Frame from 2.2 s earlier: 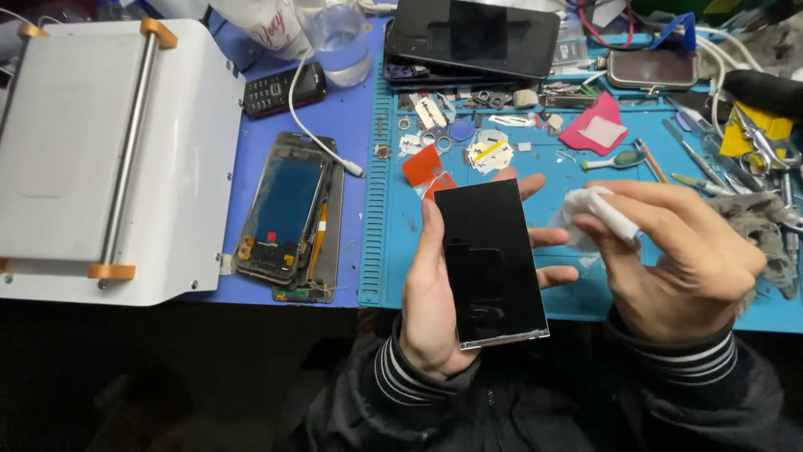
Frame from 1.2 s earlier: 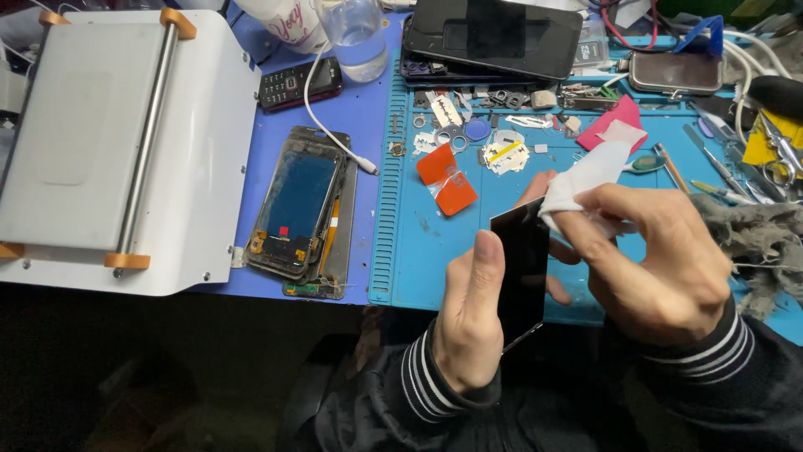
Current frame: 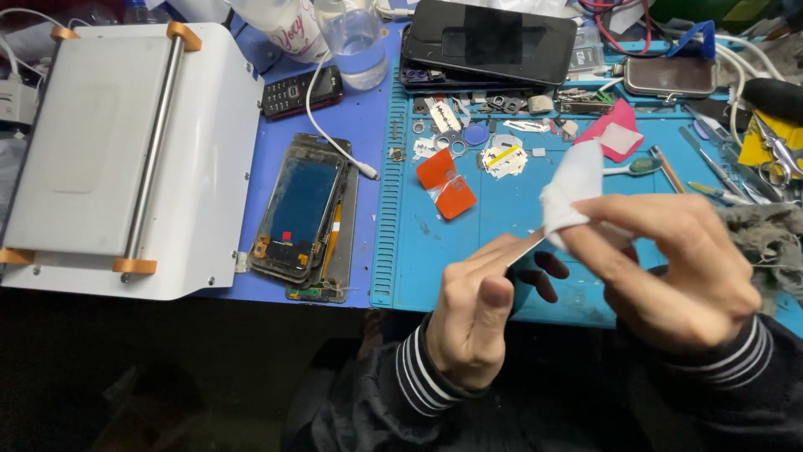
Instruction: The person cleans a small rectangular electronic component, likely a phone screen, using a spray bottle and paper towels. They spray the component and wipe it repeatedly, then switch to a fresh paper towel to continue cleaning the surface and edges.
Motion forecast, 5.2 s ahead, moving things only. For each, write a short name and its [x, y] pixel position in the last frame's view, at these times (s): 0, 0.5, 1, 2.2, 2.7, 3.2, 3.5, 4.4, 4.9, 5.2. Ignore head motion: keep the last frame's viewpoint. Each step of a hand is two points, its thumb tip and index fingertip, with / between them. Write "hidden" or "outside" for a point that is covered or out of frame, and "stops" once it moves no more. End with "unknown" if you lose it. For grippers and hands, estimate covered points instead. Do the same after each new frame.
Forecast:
black phone display panel: [527, 266] [523, 275] [507, 281] [519, 285] [487, 272] [469, 232] [486, 246] [464, 237] [446, 231] [486, 261]
white paper towel: [573, 188] [602, 171] [644, 139] [557, 187] [608, 165] [538, 233] [524, 229] [521, 240] [581, 274] [684, 284]
left hand: [495, 279]/[555, 250] [475, 245]/[569, 283] [455, 234]/[552, 209] [480, 237]/[529, 263] [433, 223]/[525, 210] [420, 194]/[491, 152] [443, 217]/[507, 168] [403, 216]/[459, 170] [372, 210]/[412, 142] [425, 207]/[478, 150]
right hand: [585, 230]/[564, 214] [593, 216]/[572, 214] [642, 182]/[611, 173] [545, 237]/[535, 227] [608, 216]/[587, 203] [594, 243]/[556, 234] [571, 230]/[532, 213] [560, 253]/[528, 228] [602, 281]/[568, 271] [634, 254]/[656, 287]

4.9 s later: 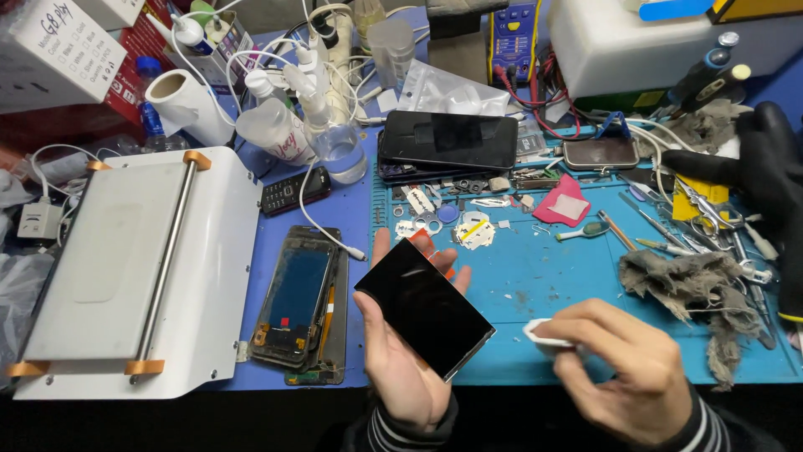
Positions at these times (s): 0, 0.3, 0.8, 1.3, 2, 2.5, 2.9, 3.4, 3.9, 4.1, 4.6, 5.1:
black phone display panel: [424, 308] [462, 331] [518, 368] [528, 371] [528, 369] [513, 371] [529, 374] [487, 321] [447, 327] [444, 333] stops
white paper towel: [547, 334] [634, 334] [634, 302] [633, 312] [646, 297] [630, 300] [624, 326] [582, 390] [558, 399] [590, 355] [536, 330] [513, 328]
left hand: [358, 295]/[389, 235] [403, 288]/[444, 236] [474, 317]/[537, 279] [488, 320]/[552, 293] [489, 319]/[536, 274] [468, 312]/[520, 267] [447, 300]/[525, 267] [356, 301]/[429, 248] [351, 298]/[419, 277] [345, 305]/[429, 287] [364, 300]/[432, 286] [364, 303]/[436, 291]
right hand: [567, 338]/[536, 332] [588, 311]/[614, 339] [575, 296]/[562, 295] [574, 312]/[572, 318] [588, 289]/[578, 299] [593, 274]/[577, 272] [571, 314]/[571, 331] [556, 332]/[554, 347] [557, 348]/[533, 366] [608, 317]/[576, 329] [546, 312]/[568, 312] [522, 332]/[509, 329]

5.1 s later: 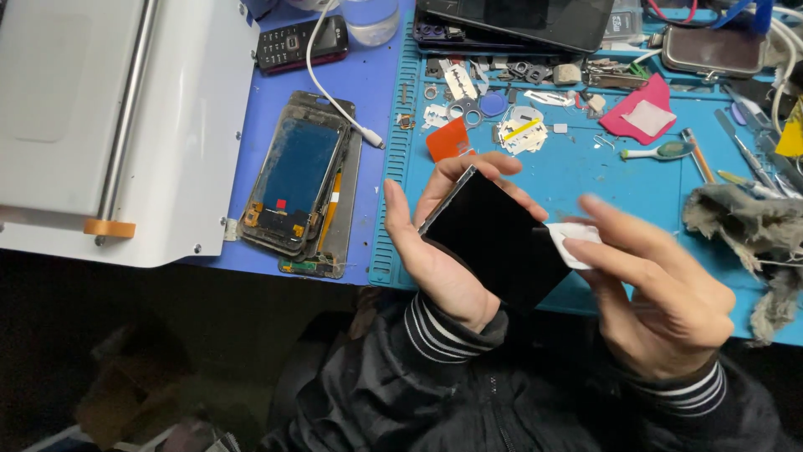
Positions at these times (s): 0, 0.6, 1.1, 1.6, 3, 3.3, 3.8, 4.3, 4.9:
black phone display panel: [496, 239] [494, 240] [503, 244] [494, 244] [488, 235] [488, 204] [488, 206] [487, 244] [493, 228]
white paper towel: [573, 242] [554, 244] [575, 221] [543, 231] [523, 216] [506, 228] [501, 237] [508, 196] [590, 216]
left hand: [392, 183]/[491, 182] [404, 192]/[507, 182] [408, 191]/[515, 181] [405, 205]/[514, 190] [405, 183]/[492, 137] [431, 181]/[479, 123] [426, 184]/[463, 125] [436, 179]/[463, 124] [374, 176]/[440, 123]
right hand: [582, 248]/[569, 243] [570, 239]/[546, 231] [598, 235]/[583, 212] [567, 252]/[548, 223] [532, 239]/[506, 216] [517, 261]/[481, 228] [515, 271]/[481, 226] [505, 237]/[479, 202] [601, 237]/[586, 207]

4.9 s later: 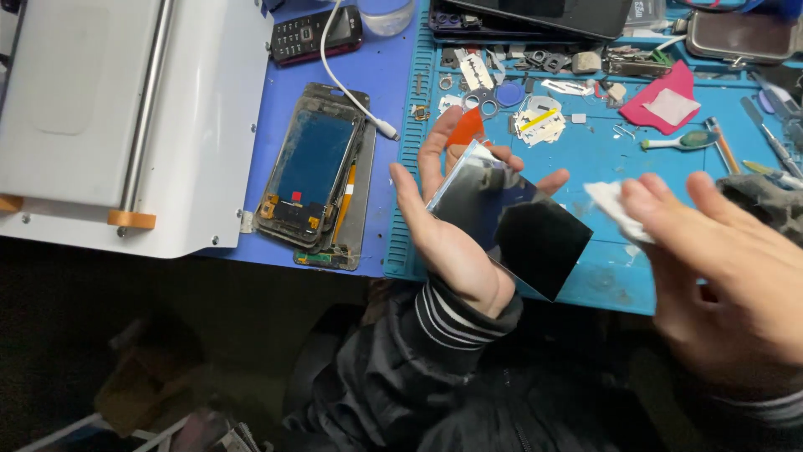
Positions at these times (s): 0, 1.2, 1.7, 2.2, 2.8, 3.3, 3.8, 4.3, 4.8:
black phone display panel: [509, 221] [562, 251] [635, 266] [593, 221] stops
white paper towel: [620, 210] [613, 329] [628, 342] [673, 348] [541, 296] [406, 289] [371, 297] [363, 250] [340, 256]
clear spray bottle: [386, 14] [386, 14] [386, 14] [386, 14] [386, 14] [386, 14] outside [519, 313] [492, 294]
left hand: [390, 167]/[459, 111] [484, 142]/[567, 143] [512, 189]/[517, 139] [583, 303]/[591, 276] [544, 299]/[546, 222] [402, 258]/[418, 246] [369, 274]/[347, 277] [348, 242]/[336, 238] [323, 249]/[312, 249]
right hand: [630, 232]/[616, 200] [631, 287]/[607, 282] [671, 312]/[659, 301] [707, 313]/[681, 305] [551, 305]/[552, 256] [431, 61]/outside outside [440, 346]/[451, 322] [398, 334]/[429, 305]

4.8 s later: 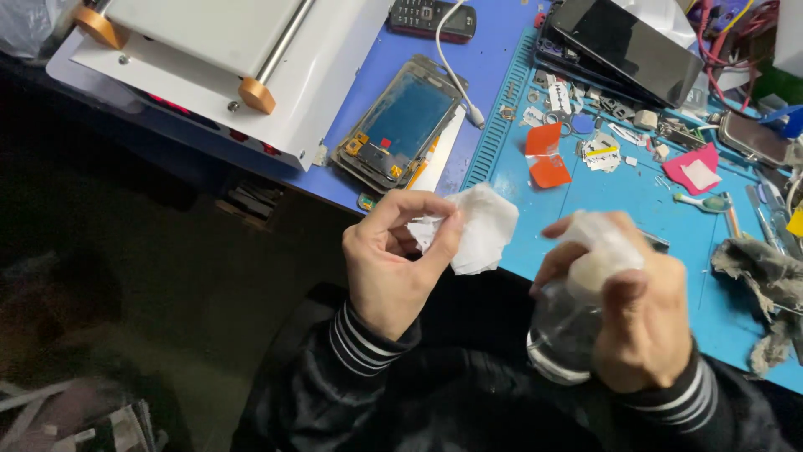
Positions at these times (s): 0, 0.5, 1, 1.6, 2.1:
white paper towel: [474, 229] [450, 241] [520, 216] [749, 321] outside
clear spray bottle: [575, 308] outside outside stops
left hand: [458, 217]/[449, 214] [434, 229]/[429, 225] [496, 204]/[489, 196] [735, 327]/[711, 302] [768, 423]/[779, 365]
right hand: [636, 280]/[555, 292] outside [620, 106]/[618, 39] [763, 324]/[770, 325] [786, 372]/outside

